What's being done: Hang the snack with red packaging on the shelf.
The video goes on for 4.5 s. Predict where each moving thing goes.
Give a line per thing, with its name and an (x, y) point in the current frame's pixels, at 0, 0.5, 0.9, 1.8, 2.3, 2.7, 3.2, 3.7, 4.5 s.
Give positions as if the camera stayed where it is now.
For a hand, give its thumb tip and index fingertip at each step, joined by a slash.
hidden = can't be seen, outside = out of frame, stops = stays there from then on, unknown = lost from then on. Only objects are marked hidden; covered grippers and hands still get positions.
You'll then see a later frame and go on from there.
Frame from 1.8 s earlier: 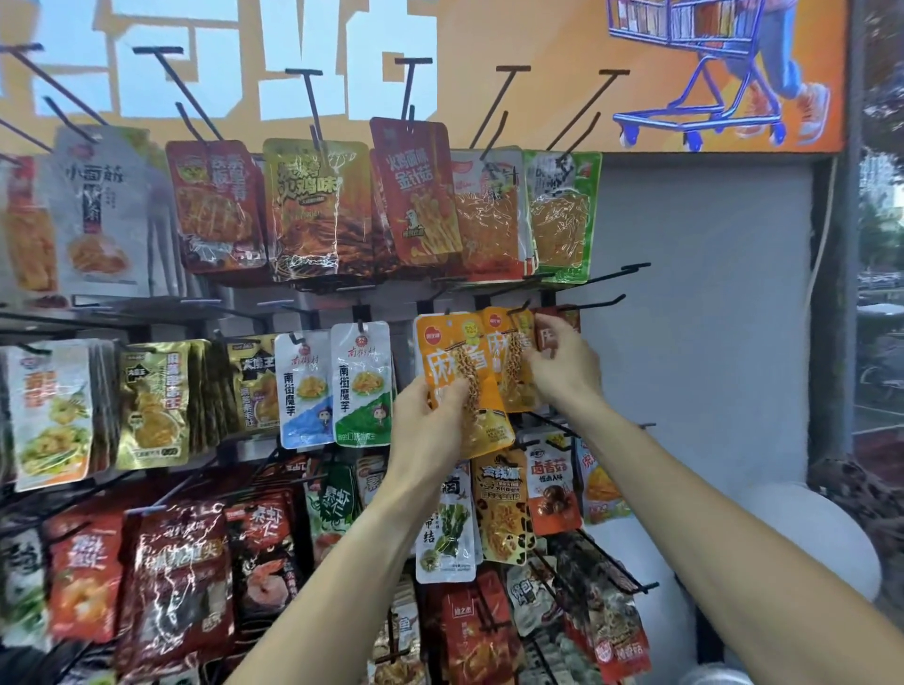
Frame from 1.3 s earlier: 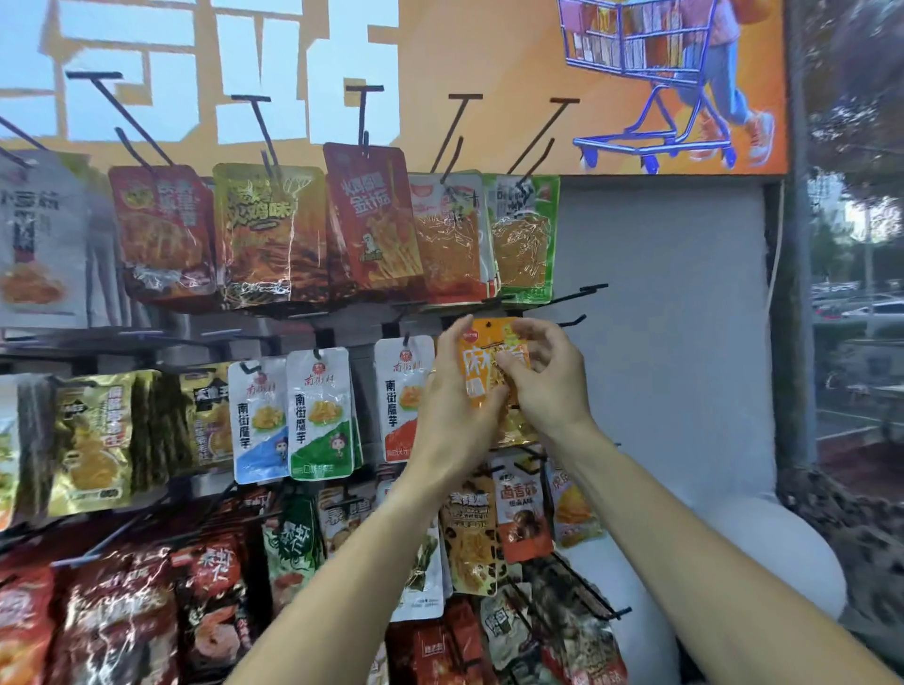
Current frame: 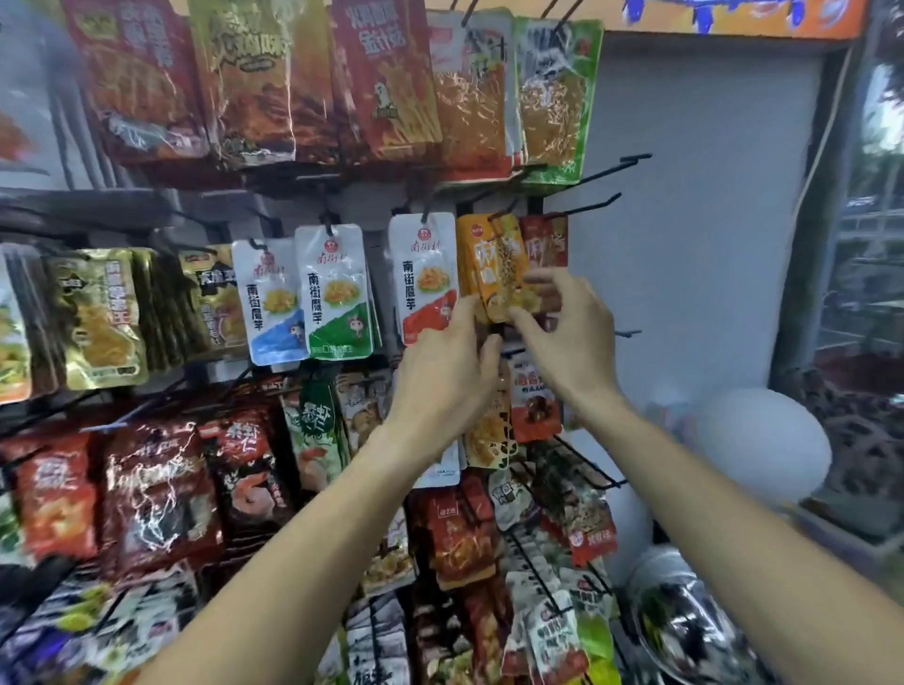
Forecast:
left hand: (497, 328)/(480, 291) outside outside outside outside outside outside outside outside
right hand: (511, 307)/(521, 279) outside outside outside outside outside outside outside outside

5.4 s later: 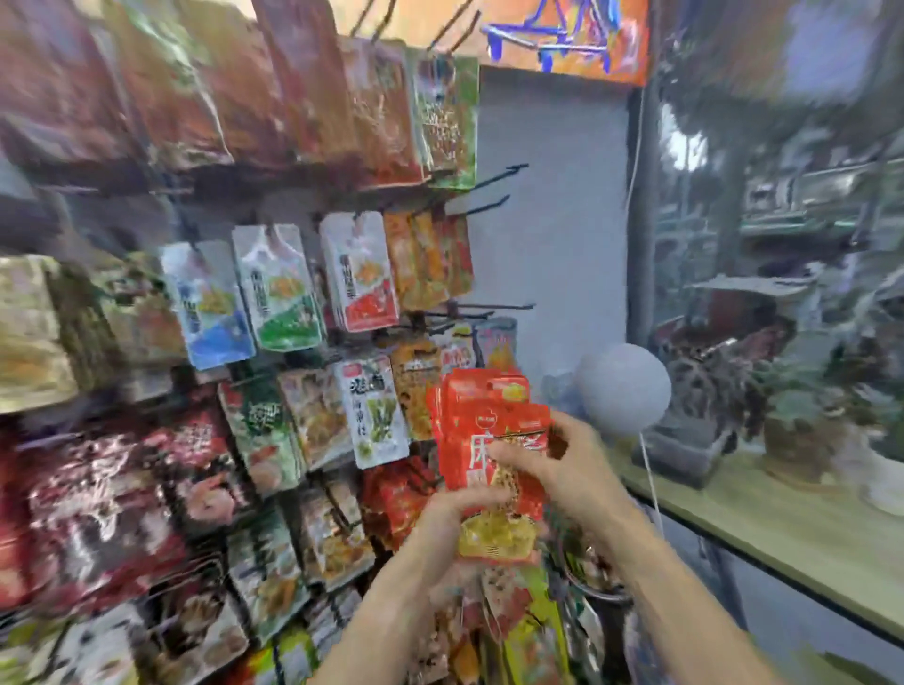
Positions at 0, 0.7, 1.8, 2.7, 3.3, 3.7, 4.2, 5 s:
first stack of red snack packets: (489, 463) (451, 325) (464, 257) (463, 244) (470, 253) (455, 257) stops
red snack packet: hidden (493, 341) (508, 243) hidden hidden hidden hidden hidden
red snack packet: hidden hidden hidden (500, 259) (509, 243) (482, 250) hidden hidden
red snack packet: hidden hidden hidden hidden hidden hidden (495, 272) (518, 246)
left hand: (518, 509)/(535, 495) (469, 317)/(493, 322) (480, 241)/(494, 258) (486, 228)/(503, 246) (484, 230)/(490, 247) (476, 237)/(483, 265) (489, 239)/(492, 261) (466, 239)/(479, 272)
right hand: (484, 457)/(504, 430) (491, 314)/(540, 288) (509, 204)/(513, 193) (501, 237)/(502, 244) (509, 214)/(514, 193) (473, 234)/(479, 224) (498, 251)/(505, 249) (521, 208)/(527, 192)

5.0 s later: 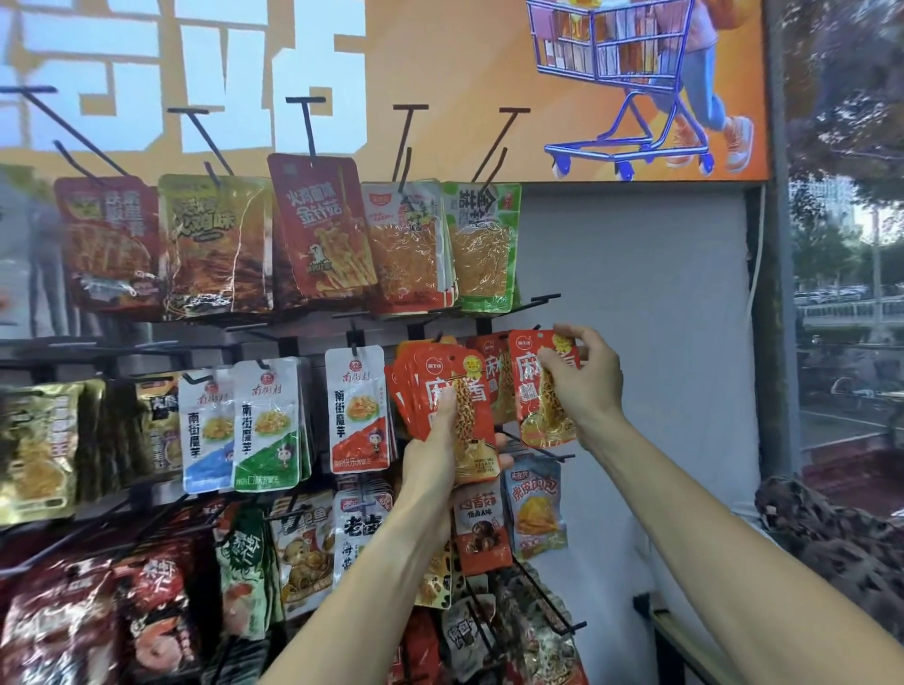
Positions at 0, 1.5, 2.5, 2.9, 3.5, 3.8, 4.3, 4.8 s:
red snack packet: (544, 387) (516, 346) hidden hidden hidden hidden hidden hidden
red snack packet: hidden (493, 415) (515, 378) (514, 354) hidden hidden hidden hidden
red snack packet: hidden hidden hidden (487, 416) (545, 375) (525, 379) (518, 345) hidden
red snack packet: hidden hidden hidden hidden hidden hidden (493, 413) (540, 381)
left hand: (455, 388)/(483, 420) (477, 395)/(491, 404) (458, 384)/(475, 408) (472, 385)/(485, 402) (453, 389)/(476, 412) (453, 380)/(484, 396) (475, 398)/(479, 405) (471, 392)/(485, 412)
right hand: (548, 344)/(558, 324) (490, 393)/(514, 380) (514, 353)/(535, 336) (488, 399)/(528, 380) (557, 353)/(562, 327) (538, 357)/(539, 331) (534, 361)/(526, 372) (557, 354)/(565, 335)

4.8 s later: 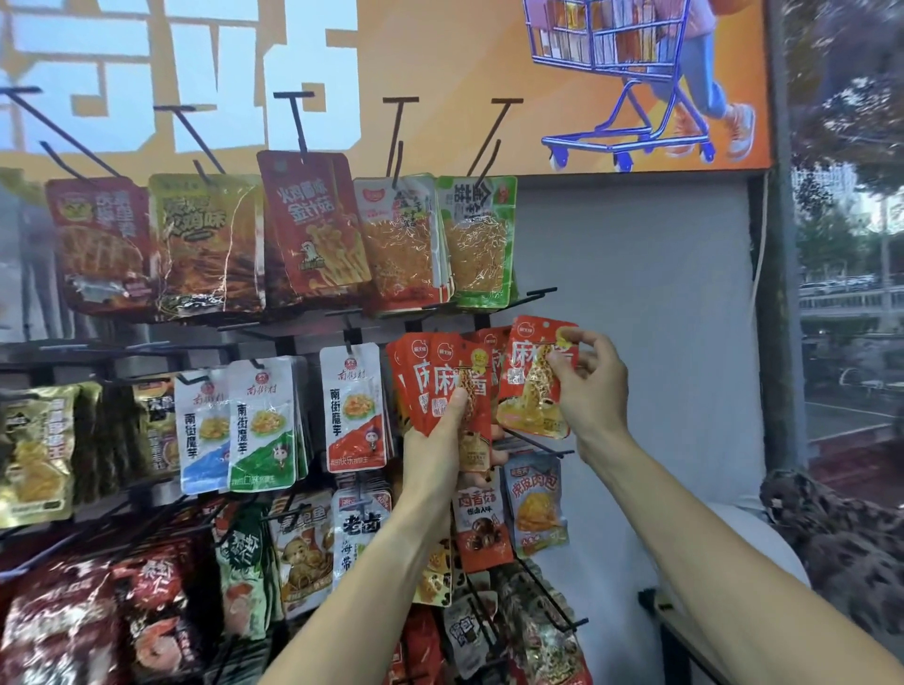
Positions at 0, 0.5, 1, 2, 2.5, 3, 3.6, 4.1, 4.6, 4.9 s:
red snack packet: hidden hidden (486, 404) (539, 368) (515, 375) (523, 336) hidden hidden hidden hidden
red snack packet: hidden hidden hidden hidden hidden (512, 413) (542, 371) (524, 374) (506, 346) hidden
red snack packet: hidden hidden hidden hidden hidden hidden hidden hidden (492, 419) (535, 389)
left hand: (466, 389)/(481, 409) (442, 401)/(486, 412) (472, 397)/(479, 396) (461, 392)/(480, 404) (470, 398)/(477, 408) (479, 395)/(508, 398) (455, 403)/(469, 414) (458, 401)/(459, 401) (484, 408)/(491, 415) (457, 398)/(477, 416)
right hand: (554, 349)/(562, 329) (546, 342)/(549, 323) (541, 348)/(543, 349) (545, 342)/(559, 320) (519, 359)/(528, 335) (513, 388)/(554, 365) (538, 342)/(553, 321) (522, 346)/(532, 326) (493, 390)/(524, 380) (542, 361)/(560, 342)

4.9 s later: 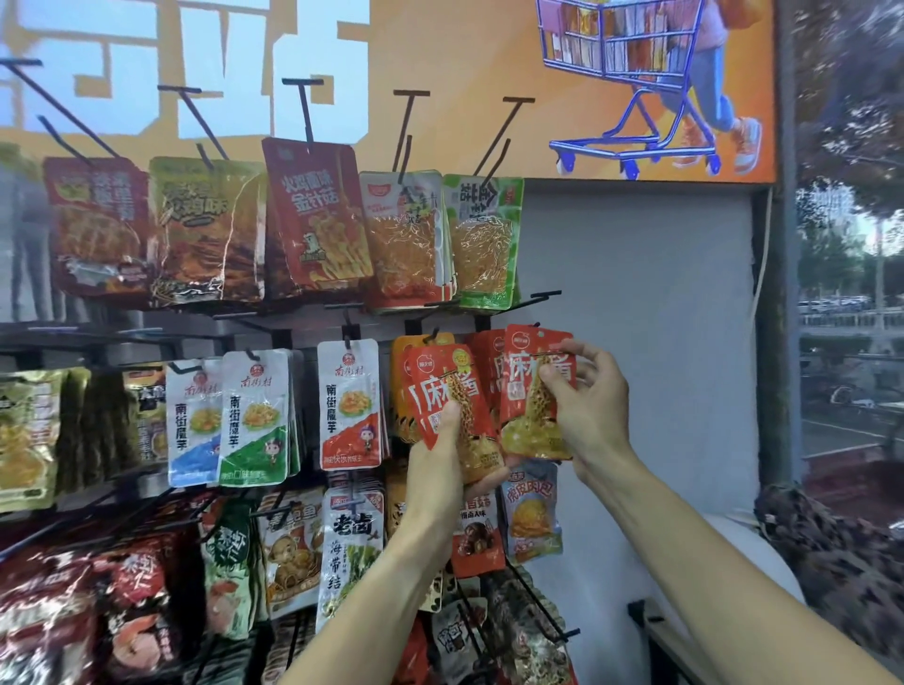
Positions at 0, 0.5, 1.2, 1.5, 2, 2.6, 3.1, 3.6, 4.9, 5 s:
first stack of red snack packets: (449, 404) (440, 395) (452, 401) (459, 390) (435, 400) (492, 410) (541, 373) (530, 379) hidden hidden
red snack packet: (535, 393) (543, 379) (522, 357) hidden hidden hidden hidden hidden hidden hidden
red snack packet: hidden hidden hidden (515, 407) (540, 376) (516, 341) hidden hidden hidden hidden
left hand: (456, 398)/(476, 418) (454, 397)/(475, 408) (473, 396)/(472, 403) (485, 388)/(511, 401) (443, 396)/(466, 434) (498, 404)/(503, 410) (535, 354)/(523, 314) (528, 367)/(508, 325) outside outside
right hand: (544, 365)/(562, 345) (548, 346)/(559, 320) (523, 367)/(533, 362) (526, 384)/(548, 372) (555, 348)/(562, 324) (528, 369)/(547, 362) (557, 348)/(563, 323) (545, 355)/(547, 331) outside unknown

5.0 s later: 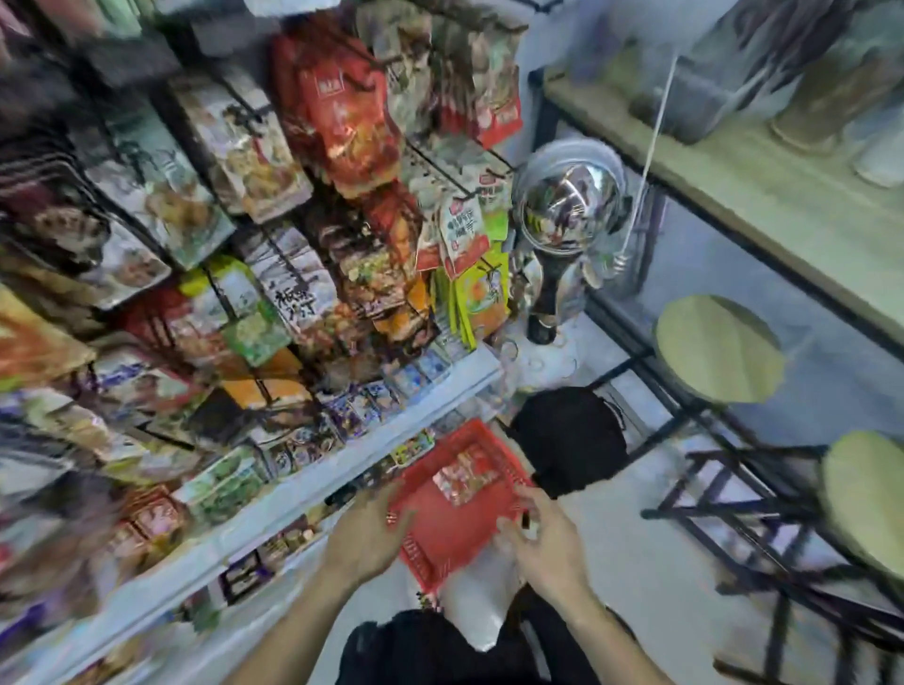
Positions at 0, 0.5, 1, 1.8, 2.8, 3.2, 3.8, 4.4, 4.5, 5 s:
second stack of red snack packets: (466, 476) (466, 476) (459, 477) (462, 467) (468, 490) (474, 482) (450, 347) (546, 170) (600, 94) outside
left hand: (419, 500)/(404, 481) (458, 487)/(446, 482) (440, 477)/(440, 490) (457, 475)/(466, 473) (469, 496)/(464, 474) (476, 497)/(465, 465) (482, 343)/(495, 308) (531, 95)/(509, 141) (609, 41)/(570, 101) outside
right hand: (497, 523)/(507, 494) (479, 496)/(491, 483) (465, 470)/(485, 461) (469, 470)/(478, 455) (472, 498)/(471, 482) (479, 497)/(472, 472) (452, 245)/(470, 237) (521, 97)/(561, 63) (570, 37)/(590, 31) outside

